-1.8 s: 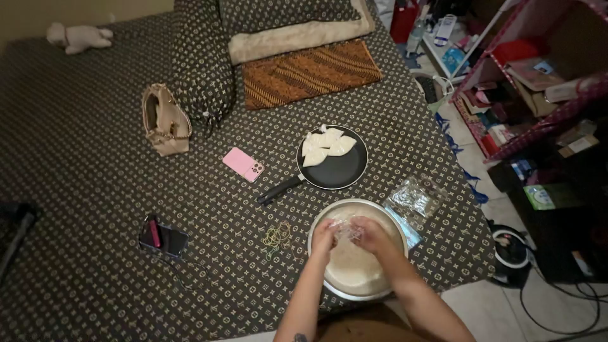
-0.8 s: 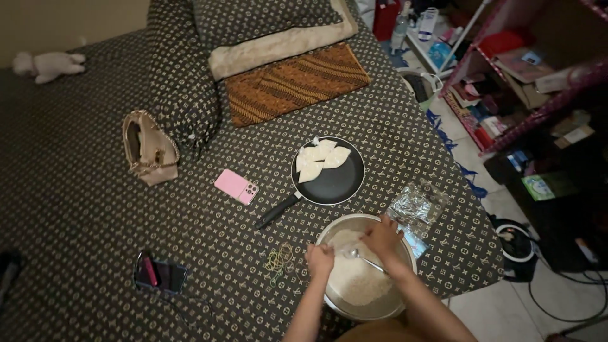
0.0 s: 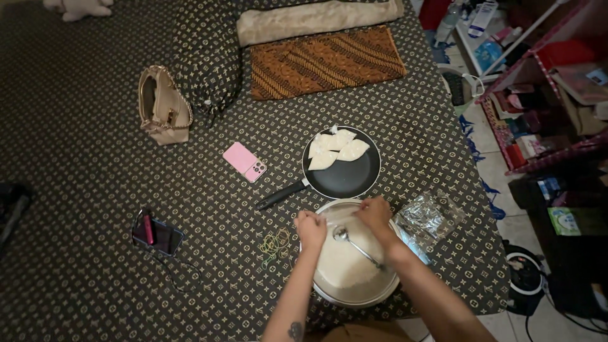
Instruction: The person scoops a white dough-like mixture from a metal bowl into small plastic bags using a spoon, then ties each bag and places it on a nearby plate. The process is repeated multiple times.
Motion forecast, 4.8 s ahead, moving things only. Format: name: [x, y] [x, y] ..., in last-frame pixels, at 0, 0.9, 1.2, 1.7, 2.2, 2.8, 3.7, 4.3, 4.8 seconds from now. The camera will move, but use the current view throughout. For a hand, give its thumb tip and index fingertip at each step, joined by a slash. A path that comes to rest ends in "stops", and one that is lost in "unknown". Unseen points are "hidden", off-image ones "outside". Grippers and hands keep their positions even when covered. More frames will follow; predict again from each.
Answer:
small clear plastic bag: [341, 220] [352, 255] [358, 262] [357, 272] [351, 272] [341, 273] [344, 279] [353, 281] [351, 274]
metal spoon: [357, 247] [357, 247] [357, 247] [357, 247] [357, 247] [361, 245] [375, 242] [364, 245] [368, 246]
left hand: [324, 221]/[319, 223] [336, 258]/[346, 249] [352, 278]/[359, 260] [346, 283]/[347, 264] [341, 284]/[342, 263] [326, 277]/[326, 259] [330, 275]/[335, 264] [343, 284]/[343, 267] [340, 278]/[338, 259]
right hand: [355, 214]/[361, 209] [362, 247]/[358, 236] [360, 267]/[364, 255] [371, 266]/[359, 257] [366, 276]/[353, 263] [374, 240]/[375, 238] [383, 258]/[383, 245] [372, 247]/[370, 244] [379, 249]/[378, 244]

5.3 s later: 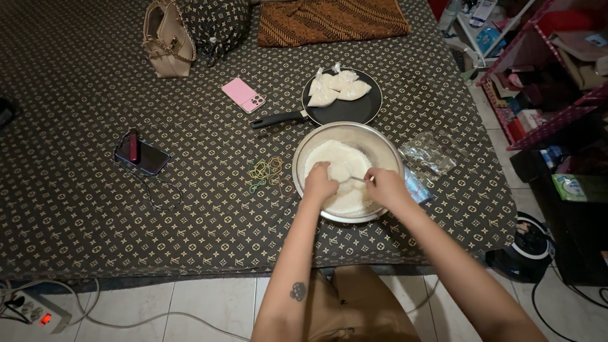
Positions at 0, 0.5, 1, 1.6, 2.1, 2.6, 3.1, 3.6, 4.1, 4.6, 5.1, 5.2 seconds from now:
small clear plastic bag: [341, 187] [340, 182] [338, 182] [329, 176] [326, 175] [324, 168] [326, 163] [336, 162] [331, 166] [324, 159] stops
metal spoon: [355, 179] [353, 171] [353, 169] [371, 165] [353, 182] [345, 185] [363, 177] [362, 154] [352, 145] [355, 143] [340, 120] [341, 121]
left hand: [332, 181]/[328, 162] [332, 185]/[328, 165] [331, 182]/[323, 162] [316, 171]/[315, 154] [310, 169]/[314, 153] [310, 164]/[311, 144] [314, 168]/[310, 146] [330, 168]/[323, 145] [322, 168]/[318, 148] [315, 170]/[310, 149] [305, 166]/[307, 147] [307, 167]/[308, 144]
right hand: [368, 181]/[367, 180] [373, 187]/[370, 182] [372, 176]/[371, 175] [382, 175]/[383, 168] [363, 184]/[362, 184] [358, 187]/[359, 186] [380, 180]/[380, 179] [377, 158]/[379, 155] [368, 150]/[369, 150] [368, 154]/[368, 154] [358, 136]/[355, 136] [361, 138]/[356, 135]

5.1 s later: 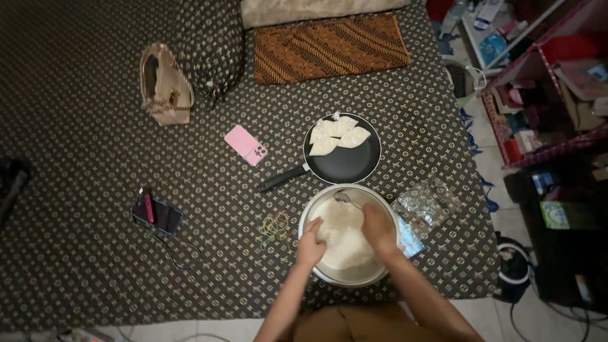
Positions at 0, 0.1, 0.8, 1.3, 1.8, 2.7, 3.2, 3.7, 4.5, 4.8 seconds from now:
small clear plastic bag: [331, 234] [333, 232] [344, 241] [337, 251] [346, 241] [357, 240] [341, 234] [327, 227] [332, 225] [338, 228]
metal spoon: [351, 201] [352, 201] [351, 222] [354, 233] [373, 227] [375, 243] [380, 233] [364, 255] [368, 255] [380, 247]
left hand: [320, 241]/[321, 220] [322, 243]/[322, 220] [337, 255]/[331, 232] [333, 264]/[328, 239] [340, 251]/[332, 225] [353, 251]/[346, 219] [335, 244]/[326, 217] [321, 238]/[313, 210] [325, 237]/[319, 209] [331, 241]/[324, 214]
right hand: [367, 213]/[365, 211] [370, 214]/[365, 210] [359, 223]/[358, 223] [362, 234]/[363, 232] [384, 223]/[385, 223] [391, 245]/[386, 243] [390, 233]/[391, 233] [375, 251]/[375, 251] [378, 251]/[379, 248] [391, 242]/[391, 240]

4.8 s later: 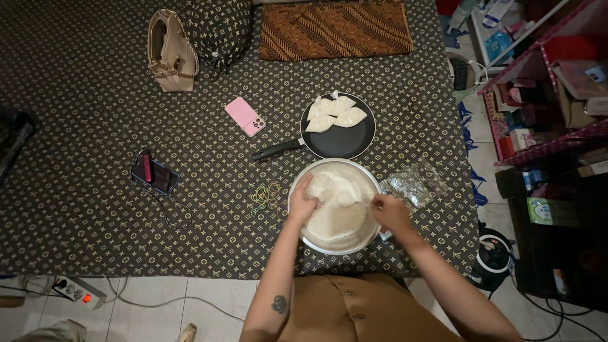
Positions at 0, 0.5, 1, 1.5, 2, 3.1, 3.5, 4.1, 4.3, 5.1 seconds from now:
small clear plastic bag: [323, 189] [335, 196] [331, 195] [334, 195] [335, 174] [348, 180] [334, 188] [320, 199] [317, 200] [324, 200]
metal spoon: [358, 202] [346, 191] [354, 181] [343, 209] [353, 216] stops
left hand: [315, 201]/[311, 176] [332, 205]/[329, 178] [326, 205]/[320, 179] [329, 204]/[328, 180] [336, 186]/[317, 155] [347, 206]/[349, 190] [312, 175]/[318, 186] [307, 185]/[305, 188] [302, 181]/[300, 188] [309, 193]/[308, 192]
right hand: [372, 206]/[372, 204] [357, 192]/[358, 192] [370, 192]/[369, 192] [354, 216]/[353, 209] [343, 175]/[340, 169] [344, 173]/[343, 170] [332, 188]/[333, 185] [327, 198]/[331, 193] [325, 194]/[329, 193] [338, 186]/[340, 187]

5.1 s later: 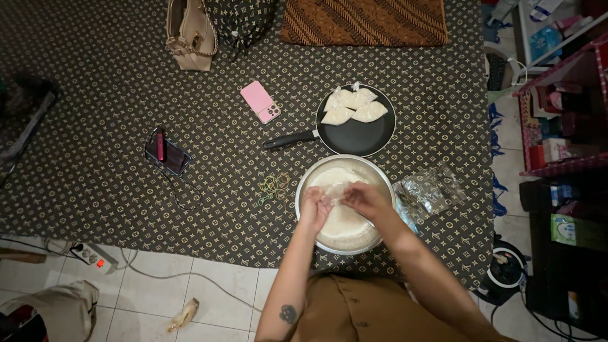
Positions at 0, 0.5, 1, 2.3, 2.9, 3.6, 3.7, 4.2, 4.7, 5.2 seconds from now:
small clear plastic bag: [334, 196] [330, 199] [329, 196] [328, 193] [321, 204] [339, 214] [337, 215] [325, 223] [341, 228] [329, 227]
metal spoon: [363, 219] [363, 219] hidden [348, 202] [356, 185] [345, 198] [344, 200] [347, 204] [367, 225] [350, 246]
left hand: [320, 188]/[319, 186] [319, 190]/[318, 187] [320, 198]/[316, 193] [319, 203]/[320, 181] [309, 214]/[313, 190] [327, 224]/[330, 202] [325, 225]/[328, 205] [311, 231]/[318, 212] [329, 230]/[331, 208] [318, 230]/[322, 208]
right hand: [350, 183]/[352, 184] [339, 192]/[340, 191] [338, 182]/[340, 184] [355, 204]/[359, 203] [372, 204]/[369, 196] [353, 210]/[351, 210] [350, 212]/[350, 212] [356, 212]/[357, 211] [375, 218]/[374, 215] [359, 233]/[356, 229]

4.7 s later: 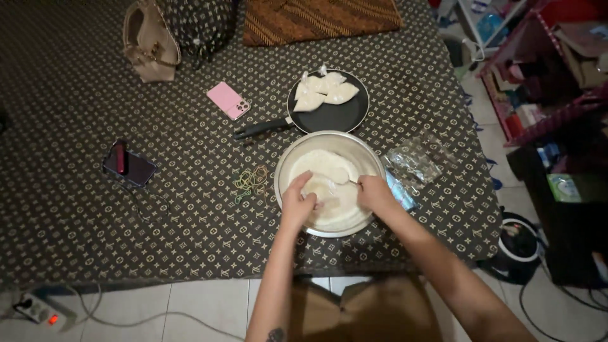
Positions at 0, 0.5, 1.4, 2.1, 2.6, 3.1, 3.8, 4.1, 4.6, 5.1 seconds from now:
small clear plastic bag: [323, 194] [310, 195] [321, 176] [324, 172] [317, 176] [306, 166] [310, 168] [316, 170] [323, 172] [321, 182]
metal spoon: [350, 181] [338, 199] [351, 162] [333, 170] [351, 170] [337, 202] [349, 195] [356, 175] [333, 166] [344, 185]
left hand: [310, 198]/[309, 175] [299, 199]/[300, 175] [313, 184]/[310, 160] [319, 174]/[314, 150] [310, 181]/[306, 157] [302, 172]/[294, 147] [305, 174]/[300, 148] [309, 176]/[304, 150] [317, 174]/[311, 150] [315, 182]/[308, 155]
right hand: [361, 185]/[359, 184] [346, 206]/[343, 203] [367, 170]/[364, 164] [354, 180]/[343, 170] [367, 178]/[365, 175] [352, 208]/[351, 205] [364, 201]/[364, 196] [374, 178]/[374, 173] [352, 173]/[348, 169] [356, 194]/[355, 190]

